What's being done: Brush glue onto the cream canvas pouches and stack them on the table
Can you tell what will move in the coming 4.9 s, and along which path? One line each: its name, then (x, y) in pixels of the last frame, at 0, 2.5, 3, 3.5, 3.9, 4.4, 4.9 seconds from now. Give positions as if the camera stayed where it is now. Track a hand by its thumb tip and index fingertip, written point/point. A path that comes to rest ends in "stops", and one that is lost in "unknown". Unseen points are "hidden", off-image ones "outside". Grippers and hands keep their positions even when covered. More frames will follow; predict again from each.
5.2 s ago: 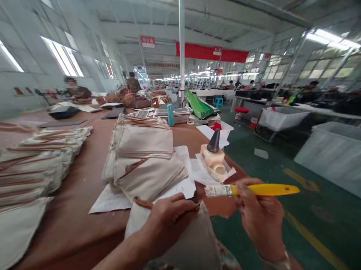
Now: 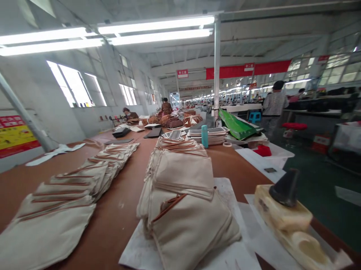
cream canvas pouch with brown trim: hidden (200, 251) (195, 245) (196, 250) outside outside outside

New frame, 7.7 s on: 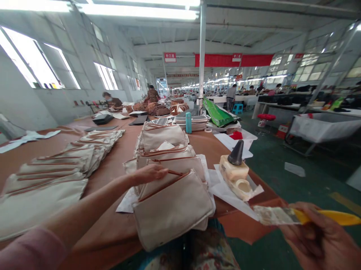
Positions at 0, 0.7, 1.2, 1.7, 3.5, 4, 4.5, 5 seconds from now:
yellow-handled glue brush: hidden (250, 187) (248, 188) (250, 199) (271, 217) (268, 203) (260, 189) (265, 194)
cream canvas pouch with brown trim: (174, 210) (183, 217) (191, 228) (184, 228) hidden hidden hidden hidden
cream canvas pouch with brown trim: (172, 177) (172, 177) (172, 177) (172, 177) (173, 198) (180, 203) (187, 221) (188, 232)
left hand: (173, 169)/(167, 180) (202, 190)/(203, 193) (211, 207)/(210, 211) (218, 229)/(214, 232) (198, 186)/(194, 182) (205, 192)/(204, 194) (210, 208)/(211, 211) (215, 223)/(214, 224)

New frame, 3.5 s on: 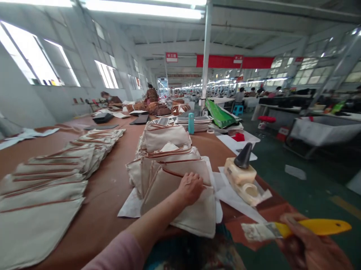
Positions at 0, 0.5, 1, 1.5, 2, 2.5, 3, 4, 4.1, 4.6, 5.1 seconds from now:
yellow-handled glue brush: (294, 229) (287, 212) (280, 197) (287, 203) (280, 231) (310, 239) outside (282, 204) (282, 200) (287, 204) (275, 200)
cream canvas pouch with brown trim: (179, 202) (195, 208) (213, 235) (217, 252) (216, 256) (207, 254) (215, 225) (206, 227) (206, 227) (216, 239) (222, 252)
left hand: (206, 190)/(201, 186) (214, 197)/(213, 198) (224, 216)/(225, 219) (231, 234)/(229, 234) (235, 254)/(225, 255) (232, 244)/(214, 229) (198, 147)/(193, 175) (218, 194)/(215, 199) (221, 198)/(218, 201) (230, 217)/(236, 218) (235, 226)/(235, 234)
right hand: (283, 223)/(292, 227) (285, 203)/(282, 209) (268, 188)/(265, 196) (280, 194)/(274, 199) (268, 212)/(271, 223) (303, 221)/(299, 227) outside (280, 193)/(281, 202) (278, 189)/(278, 197) (277, 192)/(274, 199) (271, 194)/(267, 201)

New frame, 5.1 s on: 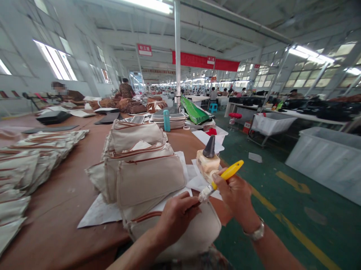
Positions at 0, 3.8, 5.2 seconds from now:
yellow-handled glue brush: (221, 180) (260, 202) hidden
cream canvas pouch with brown trim: (151, 181) (147, 197) (150, 211)
left hand: (196, 209)/(195, 215) (170, 165)/(166, 163) (173, 182)/(175, 185)
right hand: (218, 175)/(217, 182) (250, 195)/(251, 201) unknown

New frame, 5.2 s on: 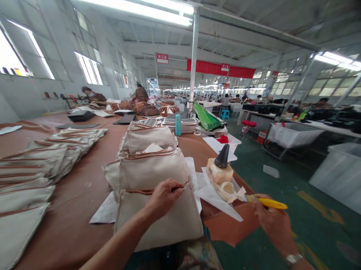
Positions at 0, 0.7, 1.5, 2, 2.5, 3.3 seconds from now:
yellow-handled glue brush: hidden (240, 193) (260, 211) (330, 221) (281, 213) (239, 206)
cream canvas pouch with brown trim: (159, 218) (171, 243) (165, 233) (224, 243) (158, 225) (162, 238)
left hand: (184, 189)/(185, 193) (192, 213)/(197, 219) (202, 234)/(205, 238) (231, 218)/(229, 220) (168, 183)/(159, 203) (190, 204)/(186, 210)

